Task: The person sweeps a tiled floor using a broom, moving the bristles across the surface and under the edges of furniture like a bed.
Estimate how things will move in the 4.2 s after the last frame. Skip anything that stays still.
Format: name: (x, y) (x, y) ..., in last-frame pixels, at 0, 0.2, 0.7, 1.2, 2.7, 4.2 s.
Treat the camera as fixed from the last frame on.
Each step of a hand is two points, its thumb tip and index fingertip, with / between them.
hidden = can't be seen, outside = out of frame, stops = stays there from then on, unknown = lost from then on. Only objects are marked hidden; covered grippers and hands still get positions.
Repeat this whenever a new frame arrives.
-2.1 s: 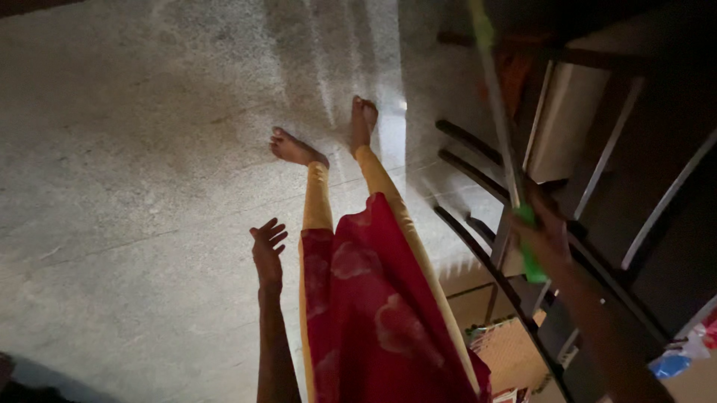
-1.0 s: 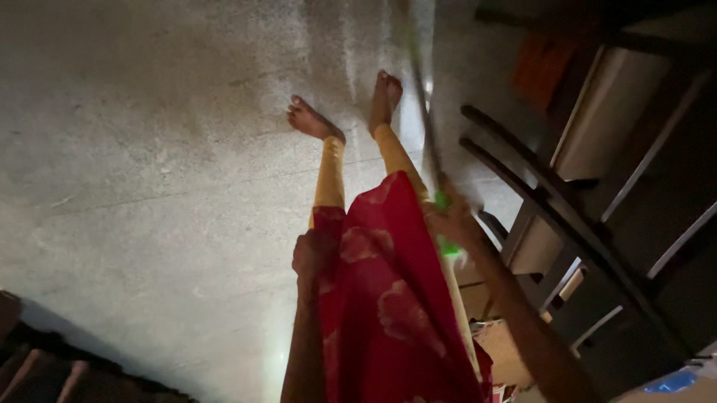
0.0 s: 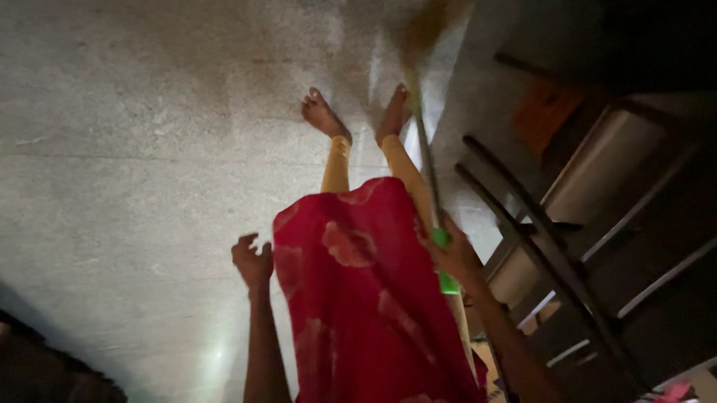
grass broom with green-gripped metal handle: (418, 114) (332, 87) (362, 113) (462, 198) (530, 113) outside
left hand: (266, 241)/(252, 233) (277, 202)/(270, 197) (381, 177)/(377, 161) (343, 192)/(342, 174) (290, 195)/(295, 186) (323, 177)/(322, 165)
right hand: (423, 238)/(436, 208) (381, 231)/(391, 195) (409, 273)/(415, 243) (469, 263)/(459, 272) (514, 212)/(517, 212) (535, 109)/(536, 94)

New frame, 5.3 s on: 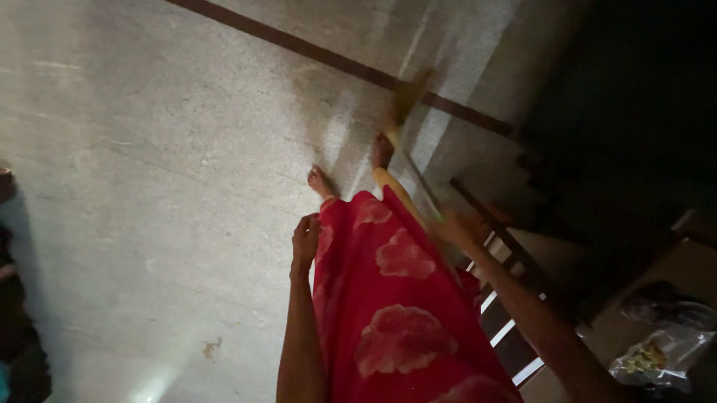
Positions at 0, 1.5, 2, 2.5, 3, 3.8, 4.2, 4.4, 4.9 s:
grass broom with green-gripped metal handle: (401, 152) (515, 47) outside outside outside outside outside outside outside
left hand: (315, 220)/(317, 216) (277, 145)/(279, 144) (329, 134)/(331, 134) (353, 93)/(361, 93) (320, 30)/(329, 30) outside (533, 11)/(538, 11) (535, 25)/(539, 25) (506, 34)/(510, 32)
right hand: (431, 220)/(439, 207) (493, 132)/(502, 132) (536, 78)/(542, 78) (559, 76)/(566, 70) outside outside outside outside outside

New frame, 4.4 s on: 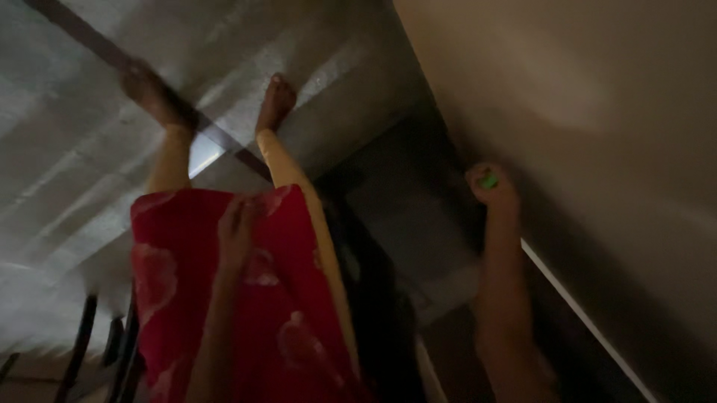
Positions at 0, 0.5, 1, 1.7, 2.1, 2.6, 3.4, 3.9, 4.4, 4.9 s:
grass broom with green-gripped metal handle: (488, 181) (358, 102) (309, 243) (191, 133) (270, 293) (118, 51) (132, 151) (12, 86) (179, 175) outside
left hand: (249, 206)/(260, 198) (203, 215)/(216, 203) (52, 241)/(73, 221) outside (39, 246)/(59, 228) outside (87, 322)/(99, 294) (166, 329)/(173, 308) (120, 349)/(129, 321) (155, 334)/(158, 315)
right hand: (483, 158)/(484, 165) (366, 208)/(372, 191) outside/(325, 382) (268, 353)/(302, 298) outside/(286, 371) (171, 194)/(178, 196) (223, 223)/(237, 222) (303, 245)/(297, 180) (291, 165)/(299, 143) (88, 220)/(65, 179)

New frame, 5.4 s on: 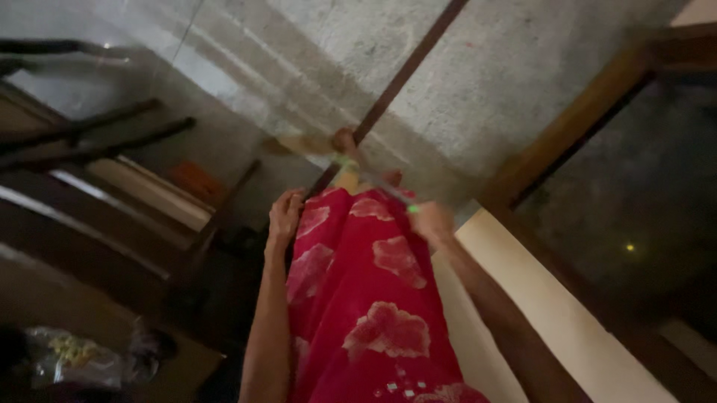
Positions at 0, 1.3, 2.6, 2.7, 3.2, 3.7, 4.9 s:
grass broom with green-gripped metal handle: (361, 171) (348, 83) (321, 74) (346, 42) (291, 6) (188, 93) (177, 53)
left hand: (298, 195)/(301, 190) (285, 217)/(290, 212) (372, 131)/(369, 127) (394, 110)/(389, 102) (318, 98)/(297, 79) (214, 125)/(216, 129) (181, 131)/(176, 109)
right hand: (414, 218)/(414, 217) (403, 150)/(413, 147) (367, 162)/(376, 163) (373, 140)/(381, 133) (322, 129)/(324, 128) (252, 125)/(254, 111) (228, 102)/(231, 88)

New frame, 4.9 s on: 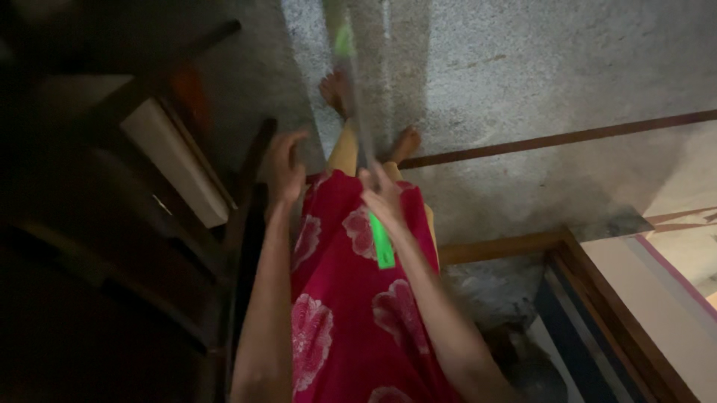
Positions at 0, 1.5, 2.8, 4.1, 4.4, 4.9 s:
grass broom with green-gripped metal handle: (346, 63) (480, 71) (546, 30) outside outside hidden
left hand: (294, 164)/(304, 135) (349, 67)/(352, 37) outside outside outside outside
right hand: (366, 180)/(373, 157) (437, 152)/(439, 148) (467, 86)/(464, 97) outside outside outside

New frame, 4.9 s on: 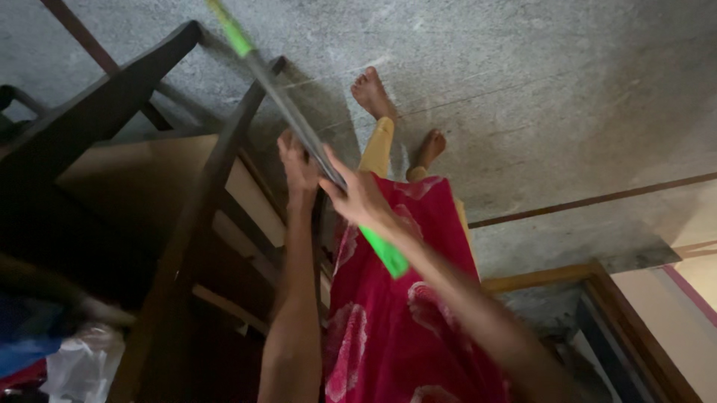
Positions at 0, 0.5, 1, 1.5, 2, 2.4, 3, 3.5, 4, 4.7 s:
grass broom with green-gripped metal handle: (253, 60) (408, 10) outside outside outside outside outside outside outside outside
left hand: (314, 146)/(307, 130) (310, 142)/(306, 128) (316, 137)/(308, 119) (307, 83)/(293, 62) outside outside outside outside outside outside
right hand: (325, 182)/(334, 143) (407, 116)/(422, 89) (379, 137)/(398, 109) outside/(388, 4) outside outside outside outside outside outside

